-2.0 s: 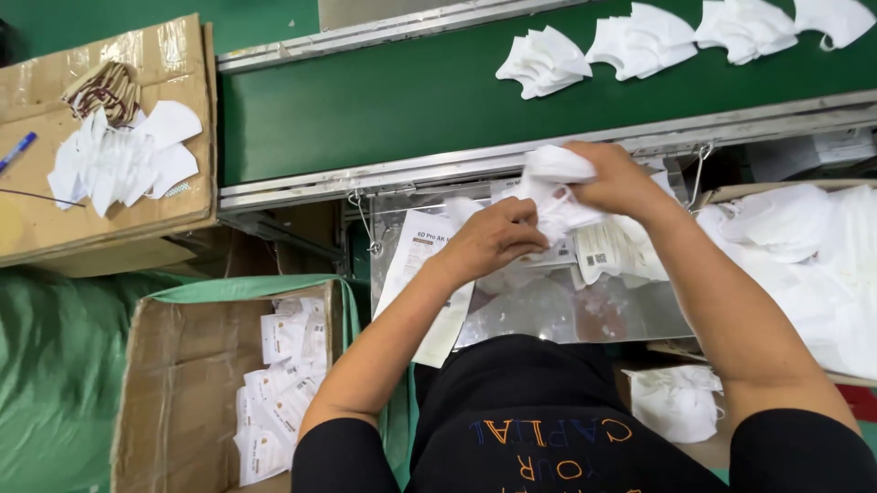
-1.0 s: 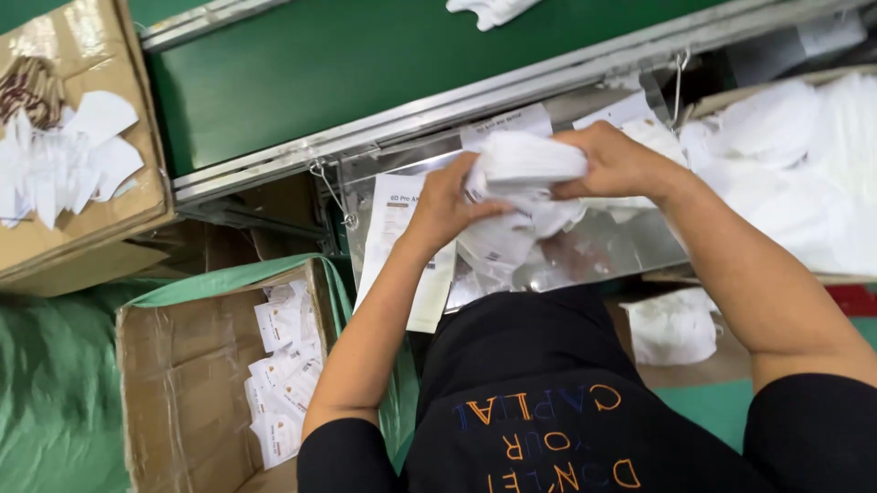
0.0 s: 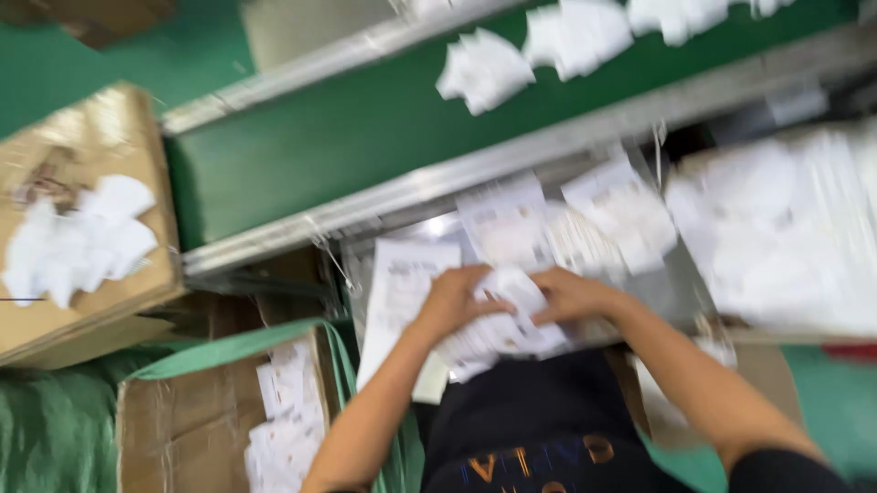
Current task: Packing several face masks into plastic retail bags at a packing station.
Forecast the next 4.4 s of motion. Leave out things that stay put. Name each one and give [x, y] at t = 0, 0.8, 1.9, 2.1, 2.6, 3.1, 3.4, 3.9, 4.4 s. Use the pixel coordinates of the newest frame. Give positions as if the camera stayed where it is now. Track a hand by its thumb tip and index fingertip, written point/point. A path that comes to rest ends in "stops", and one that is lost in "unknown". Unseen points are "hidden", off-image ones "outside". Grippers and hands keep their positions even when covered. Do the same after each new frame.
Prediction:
printed plastic mask bag: [499, 331] [489, 326] [525, 269] [497, 235] [506, 235] [512, 235] [522, 232] [489, 233] [489, 233]
filled plastic mask bag: [619, 211] [619, 211] [614, 223] [584, 240] [581, 209] [607, 208] [583, 204] [507, 172] [507, 172]
stack of white face masks: [484, 70] [484, 70] [484, 70] [484, 70] [484, 70] [484, 70] [484, 70] [484, 70] [363, 144]
left hand: [507, 308]/[489, 282] [488, 276]/[481, 267] [499, 222]/[492, 215] [481, 218]/[466, 217] [501, 227]/[471, 225] [511, 228]/[471, 225] [524, 222]/[471, 218] [397, 192]/[390, 181] [367, 151]/[338, 147]
right hand: [530, 321]/[514, 298] [510, 293]/[497, 289] [633, 235]/[657, 213] [609, 246]/[641, 222] [620, 231]/[604, 241] [653, 212]/[656, 200] [636, 216]/[657, 205] [571, 77]/[571, 71] [421, 135]/[427, 98]

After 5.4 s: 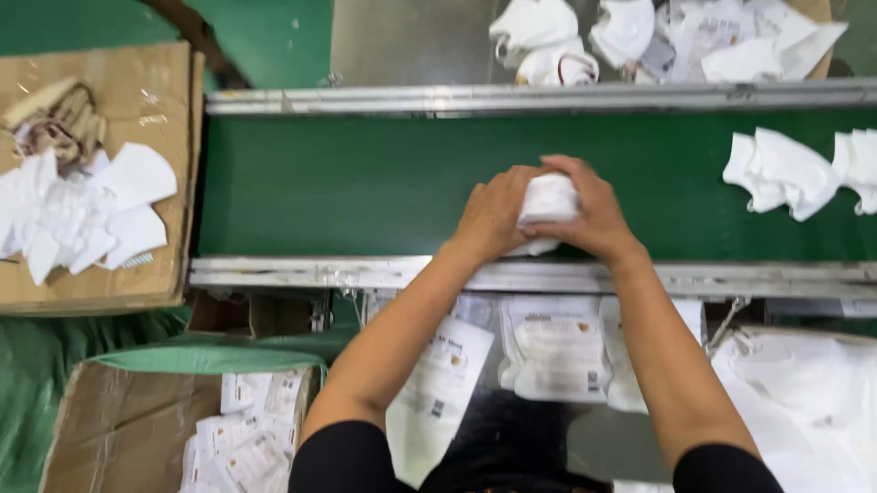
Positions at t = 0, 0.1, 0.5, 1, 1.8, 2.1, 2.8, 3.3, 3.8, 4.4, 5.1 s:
stack of white face masks: [547, 205] [540, 204] [521, 203] [563, 167] [532, 212] [500, 219] [570, 248] [539, 274] [573, 296] [546, 294] [543, 321]
printed plastic mask bag: [438, 383] [438, 383] [438, 383] [438, 383] [438, 383] [438, 383] [454, 392] [498, 393] [497, 388] [536, 389] [546, 416]
left hand: [534, 243]/[533, 169] [528, 242]/[529, 162] [508, 226]/[513, 168] [421, 165]/[419, 147] [524, 241]/[536, 155] [492, 241]/[484, 188] [471, 322]/[472, 319] [522, 322]/[517, 307] [508, 334]/[509, 324] [535, 352]/[541, 346] [535, 360]/[514, 307]
right hand: [529, 236]/[541, 155] [531, 236]/[549, 157] [507, 220]/[526, 165] [546, 138]/[556, 123] [515, 227]/[538, 176] [489, 239]/[502, 190] [571, 258]/[577, 235] [545, 295]/[537, 263] [596, 308]/[579, 279] [548, 317]/[543, 269] [564, 357]/[544, 309]

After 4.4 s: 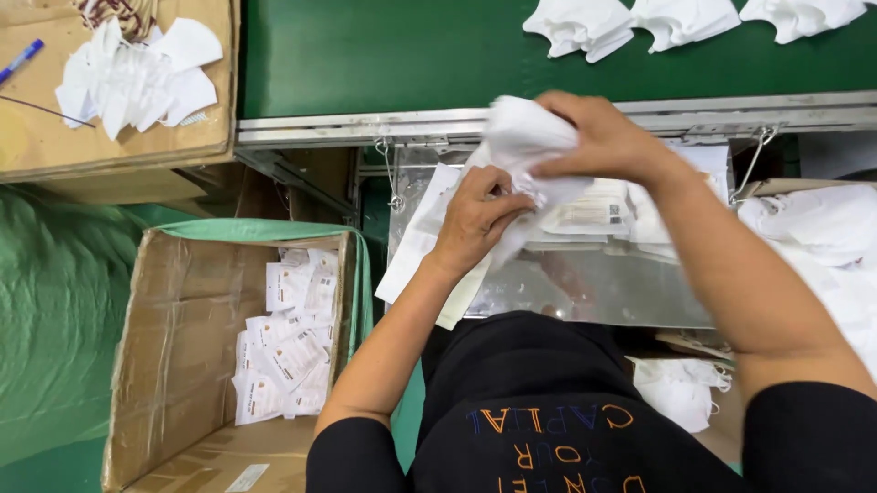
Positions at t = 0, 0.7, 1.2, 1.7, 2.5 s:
stack of white face masks: [530, 144] [529, 176] [552, 225] [557, 231] hidden
printed plastic mask bag: [514, 212] [522, 240] [537, 267] [542, 269] [537, 257]
left hand: [525, 215]/[530, 205] [524, 220]/[503, 170] [545, 246]/[533, 205] [564, 252]/[540, 215] [525, 217]/[519, 218]
right hand: [535, 172]/[530, 127] [554, 218]/[533, 172] [575, 249]/[558, 222] [575, 250]/[559, 237] [545, 252]/[547, 241]

